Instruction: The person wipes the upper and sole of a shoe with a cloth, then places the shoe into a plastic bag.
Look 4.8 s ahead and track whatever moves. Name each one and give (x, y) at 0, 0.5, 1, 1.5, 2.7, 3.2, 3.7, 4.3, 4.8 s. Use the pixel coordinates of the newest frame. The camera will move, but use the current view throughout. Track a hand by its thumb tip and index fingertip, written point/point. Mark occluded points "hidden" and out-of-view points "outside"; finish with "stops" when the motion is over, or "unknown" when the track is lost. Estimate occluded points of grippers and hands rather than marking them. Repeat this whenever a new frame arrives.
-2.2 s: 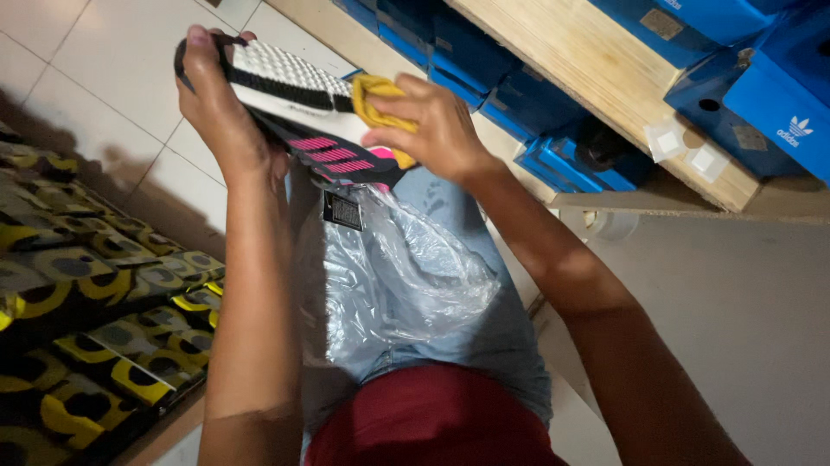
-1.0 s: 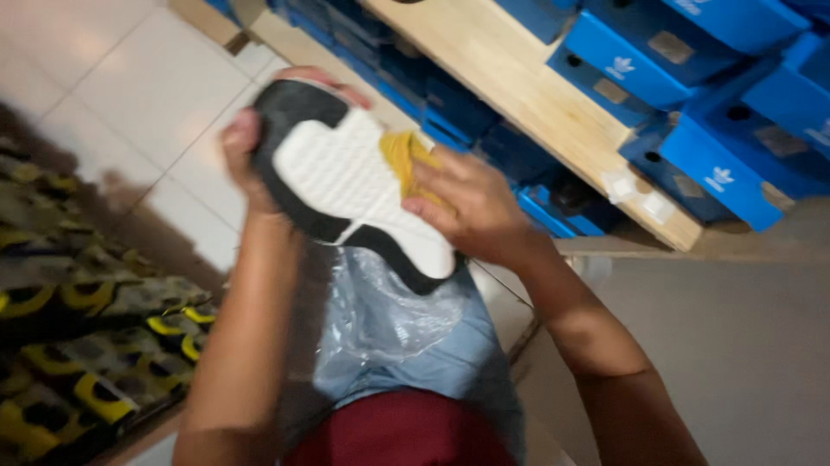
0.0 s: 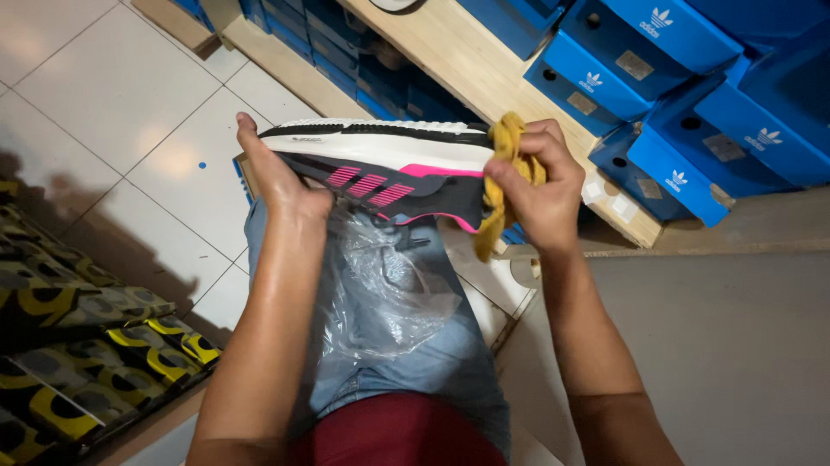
black and pink sneaker: (383, 168) (386, 170) (391, 185) (295, 184) (502, 148) (538, 218) (492, 272) (436, 187) (420, 180)
yellow cloth: (506, 179) (515, 164) (536, 167) (621, 113) (551, 137) stops
clear plastic bag: (383, 291) (383, 291) (383, 291) (383, 291) (383, 291) (350, 285) (328, 179) (421, 155) (420, 185)
left hand: (242, 120)/(297, 129) (245, 111)/(304, 120) (246, 131)/(316, 117) (137, 175)/(174, 143) (382, 146)/(344, 107) (364, 250)/(367, 212) (443, 187)/(507, 165) (504, 329)/(497, 325) (529, 370)/(532, 380)
right hand: (489, 169)/(501, 157) (489, 172)/(528, 167) (524, 172)/(542, 164) (653, 42)/(676, 46) (519, 239)/(546, 155) (578, 271)/(542, 222) (516, 300)/(501, 260) (458, 237)/(452, 238) (461, 251)/(446, 233)

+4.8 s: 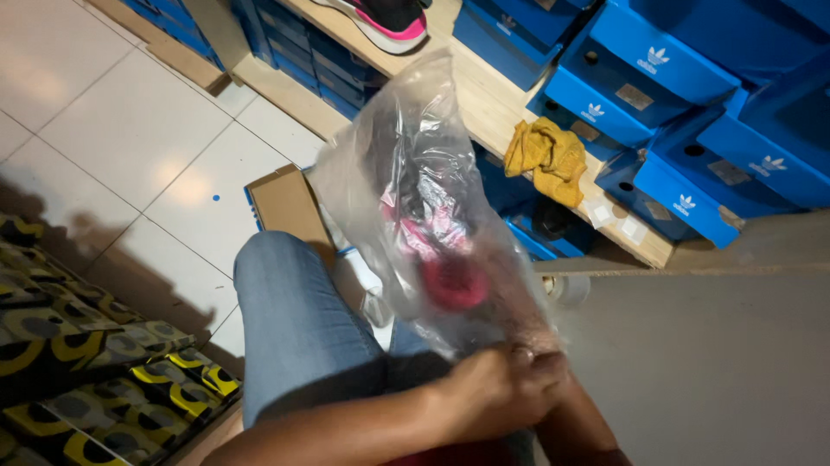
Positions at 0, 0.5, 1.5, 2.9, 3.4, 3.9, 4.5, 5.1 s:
black and pink sneaker: (428, 207) (449, 189) (469, 236) (401, 204) (344, 271) (367, 293) (370, 306) (370, 306)
clear plastic bag: (428, 214) (429, 195) (455, 277) (403, 238) (338, 287) (366, 293) (366, 359) (371, 333)
left hand: (544, 393)/(547, 403) (422, 301)/(408, 263) (388, 348)/(379, 319) (440, 295)/(409, 246) (333, 312)/(375, 309) (374, 408)/(338, 364) outside (296, 301)/(273, 276)
right hand: (471, 274)/(455, 257) (484, 254)/(489, 238) (478, 213)/(466, 259) (480, 406)/(461, 378) (392, 331)/(389, 254) (428, 333)/(427, 286) (506, 426)/(514, 431) (424, 270)/(419, 263)

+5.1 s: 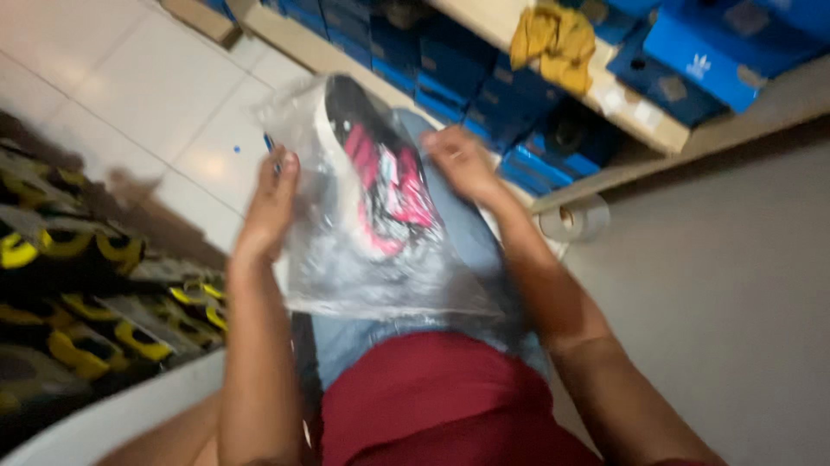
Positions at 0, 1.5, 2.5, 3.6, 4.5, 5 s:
black and pink sneaker: (376, 168) (376, 168) (391, 155) (406, 188) (418, 191) (409, 182)
clear plastic bag: (376, 207) (430, 193) (388, 189) (418, 211) (432, 215) (418, 206)
left hand: (300, 165)/(280, 156) (390, 289)/(366, 226) (376, 326)/(359, 331) (420, 261)/(393, 221) (356, 301)/(347, 309) (381, 303)/(361, 287)
right hand: (427, 153)/(422, 148) (495, 180)/(491, 148) (428, 323)/(440, 204) (449, 307)/(477, 223) (533, 301)/(528, 260) (470, 311)/(481, 243)

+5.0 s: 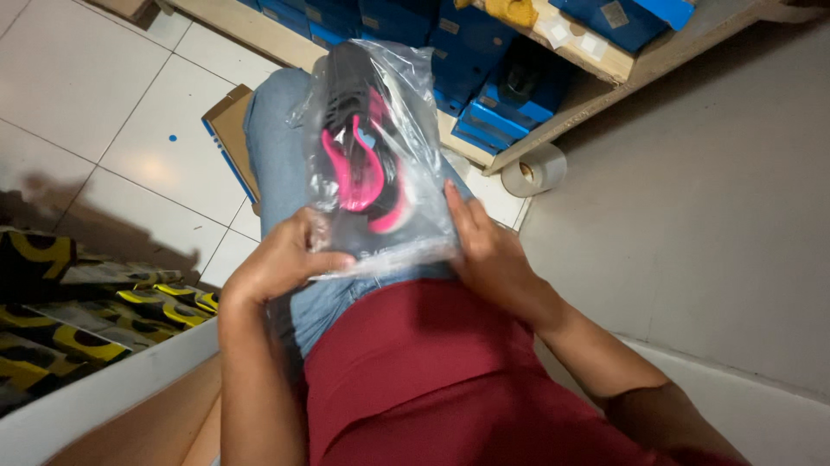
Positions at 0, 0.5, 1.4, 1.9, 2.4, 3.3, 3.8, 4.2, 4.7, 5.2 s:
black and pink sneaker: (363, 136) (384, 137) (438, 182) (409, 210) (455, 287) (477, 272) (447, 248) (432, 203) (449, 202) (422, 209)
clear plastic bag: (376, 162) (380, 149) (447, 174) (422, 219) (459, 236) (476, 253) (432, 241) (420, 192) (441, 188) (420, 183)
left hand: (350, 270)/(327, 256) (433, 248)/(421, 274) (412, 253)/(419, 251) (399, 252)/(388, 265) (471, 227)/(421, 262) (469, 243)/(477, 202) (407, 202)/(430, 203) (362, 155)/(369, 150) (367, 211)/(376, 217) (380, 175)/(391, 181)
right hand: (443, 266)/(445, 194) (453, 228)/(452, 222) (399, 260)/(415, 254) (403, 291)/(400, 188) (443, 262)/(441, 230) (497, 213)/(488, 199) (439, 220)/(420, 200) (384, 125)/(384, 125) (415, 116)/(413, 117) (369, 164)/(366, 158)

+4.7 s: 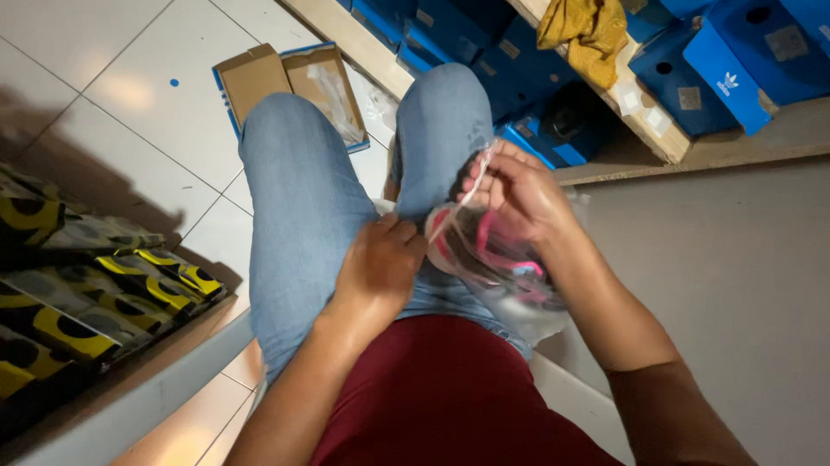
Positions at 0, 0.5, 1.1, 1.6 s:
black and pink sneaker: (493, 252) (479, 266) (496, 211) (486, 223)
clear plastic bag: (503, 252) (500, 266) (506, 202) (517, 215)
left hand: (413, 251)/(421, 259) (440, 223)/(450, 232) (435, 164)/(444, 179) (434, 177)/(432, 188)
right hand: (485, 162)/(482, 164) (452, 231)/(451, 224) (447, 180)/(441, 158) (434, 169)/(450, 178)

